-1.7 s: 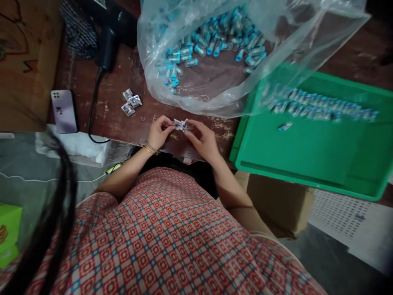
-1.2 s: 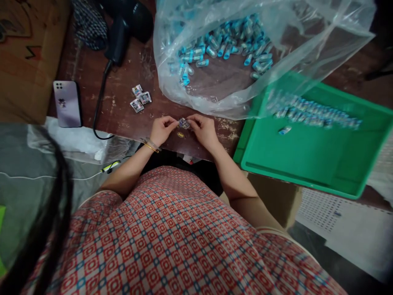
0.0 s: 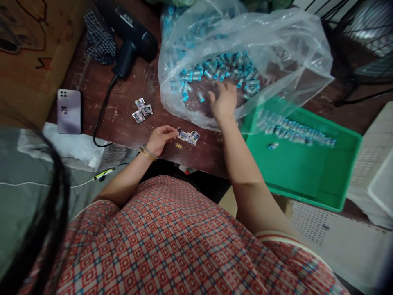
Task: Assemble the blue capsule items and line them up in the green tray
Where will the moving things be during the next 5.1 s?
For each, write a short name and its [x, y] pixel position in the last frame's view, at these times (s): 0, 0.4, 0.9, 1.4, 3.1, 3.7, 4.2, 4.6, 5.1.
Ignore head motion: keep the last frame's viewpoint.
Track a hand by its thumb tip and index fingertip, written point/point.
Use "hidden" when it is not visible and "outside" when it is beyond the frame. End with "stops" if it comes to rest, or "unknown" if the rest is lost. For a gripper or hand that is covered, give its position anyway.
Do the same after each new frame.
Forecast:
blue-capped clear capsule: hidden [207, 107] [193, 128] [194, 131] [322, 148] stops
blue-capped clear capsule: hidden hidden hidden hidden hidden hidden hidden [221, 75] [194, 123]
small printed label sleeve: [179, 131] [177, 131] [184, 135] [186, 136] hidden hidden hidden hidden hidden
small printed label sleeve: hidden hidden hidden hidden hidden hidden [186, 136] [177, 134] [182, 133]
left hand: [182, 133]/[175, 132] [180, 134]/[173, 133] [187, 137]/[180, 136] [189, 138]/[181, 137] [185, 144]/[183, 141] [179, 134]/[177, 136] [188, 135]/[185, 142] [180, 133]/[175, 138] [183, 135]/[177, 136]
right hand: [208, 93]/[214, 84] [206, 106]/[207, 101] [192, 130]/[194, 124] [198, 132]/[199, 126] [326, 138]/[323, 141] [195, 144]/[192, 139] [191, 141]/[190, 134] [219, 77]/[221, 70] [197, 122]/[196, 120]

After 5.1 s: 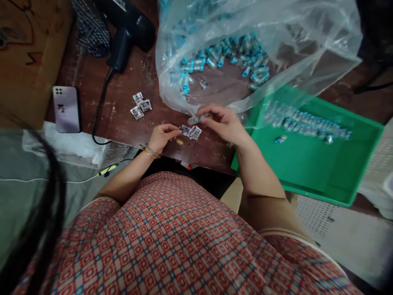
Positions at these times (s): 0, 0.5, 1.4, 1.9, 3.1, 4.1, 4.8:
blue-capped clear capsule: [195, 120] [199, 137] [199, 147] [225, 134] [205, 152] [201, 153] [235, 150]
small printed label sleeve: [183, 129] [197, 138] [198, 149] [197, 150] [201, 151] [200, 154] [230, 152]
left hand: [184, 132]/[178, 133] [199, 143]/[196, 142] [200, 154]/[198, 150] [198, 153]/[192, 156] [201, 152]/[196, 153] [204, 151]/[202, 154] [216, 152]/[214, 143]
right hand: [199, 118]/[197, 116] [200, 138]/[205, 135] [200, 146]/[200, 148] [231, 134]/[224, 137] [207, 151]/[204, 152] [197, 157]/[201, 152] [241, 150]/[240, 145]

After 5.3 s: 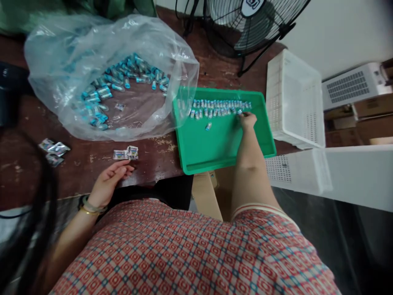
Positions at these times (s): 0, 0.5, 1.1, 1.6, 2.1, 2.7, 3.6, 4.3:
blue-capped clear capsule: hidden hidden hidden hidden hidden hidden [98, 140] [120, 169]
small printed label sleeve: [120, 107] [120, 107] [120, 107] [111, 124] [100, 157] [98, 158] [108, 160] [119, 172]
left hand: [129, 168]/[131, 162] [124, 163]/[124, 160] [115, 167]/[118, 164] [114, 159]/[116, 155] [108, 158]/[110, 163] [100, 162]/[102, 160] [105, 159]/[104, 161] [114, 172]/[125, 171]
right hand: [244, 113]/[242, 114] [133, 112]/[132, 112] [122, 105]/[123, 96] [103, 121]/[110, 126] [88, 156]/[103, 153] [97, 164]/[85, 156] [88, 139]/[101, 137] [119, 172]/[121, 167]

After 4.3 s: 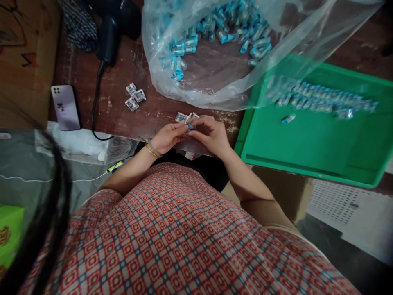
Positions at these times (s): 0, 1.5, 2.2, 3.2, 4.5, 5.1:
blue-capped clear capsule: [190, 127] [377, 112] hidden hidden hidden hidden
blue-capped clear capsule: hidden hidden hidden hidden [179, 106] [182, 127]
small printed label sleeve: hidden hidden [182, 118] [176, 117] [170, 119] [181, 129]
left hand: [190, 126]/[191, 131] [182, 125]/[179, 125] [179, 122]/[179, 124] [175, 115]/[172, 118] [172, 122]/[166, 123] [181, 127]/[184, 127]
right hand: [188, 130]/[190, 125] [389, 92]/[381, 100] [193, 124]/[190, 121] [178, 114]/[176, 112] [180, 108]/[178, 99] [179, 130]/[182, 128]

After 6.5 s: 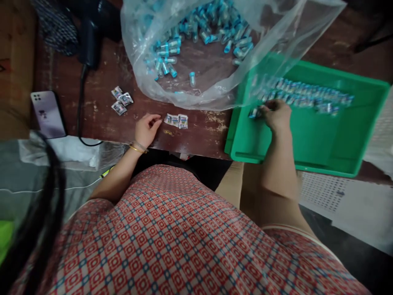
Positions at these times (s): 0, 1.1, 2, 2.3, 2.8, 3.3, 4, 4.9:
blue-capped clear capsule: [192, 79] [191, 77] [179, 114] [187, 102] [174, 107] [172, 99] [173, 116] [177, 115]
small printed label sleeve: hidden hidden [171, 115] [166, 109] [158, 104] [150, 107] stops
left hand: [162, 121]/[162, 119] [171, 124]/[164, 125] [173, 120]/[169, 117] [168, 111]/[163, 114] [158, 105]/[155, 108] [164, 115]/[160, 118] [167, 112]/[162, 120] [176, 126]/[174, 122]

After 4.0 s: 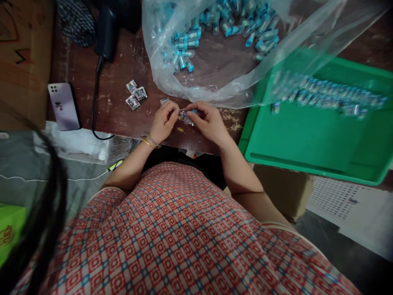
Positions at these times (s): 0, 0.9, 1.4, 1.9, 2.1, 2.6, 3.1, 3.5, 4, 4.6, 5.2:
blue-capped clear capsule: [191, 112] [196, 112] [191, 125] [196, 124] [247, 117] [264, 112] [284, 107] stops
blue-capped clear capsule: hidden hidden hidden hidden hidden hidden hidden [190, 64] [185, 108] [194, 120] [194, 124]
small printed label sleeve: [164, 102] [164, 102] [164, 102] [164, 102] [164, 102] [165, 101] [171, 109] [167, 107] [178, 116] [191, 124] [193, 127]
small printed label sleeve: [182, 113] [189, 118] [190, 126] [194, 125] [240, 120] [260, 114] [284, 108] stops
left hand: [185, 108]/[178, 116] [192, 122]/[190, 118] [192, 125]/[195, 124] [198, 123]/[200, 114] [193, 122]/[195, 113] [164, 103]/[161, 102] [175, 113]/[170, 114] [171, 110]/[166, 115] [184, 120]/[176, 122] [192, 130]/[188, 126] [195, 126]/[196, 125]
right hand: [187, 110]/[186, 111] [194, 109]/[197, 103] [188, 127]/[190, 125] [193, 130]/[195, 122] [250, 116]/[252, 112] [246, 96]/[245, 89] [169, 110]/[174, 116] [185, 65]/[190, 58] [187, 107]/[184, 102] [195, 120]/[200, 118] [194, 125]/[195, 127]

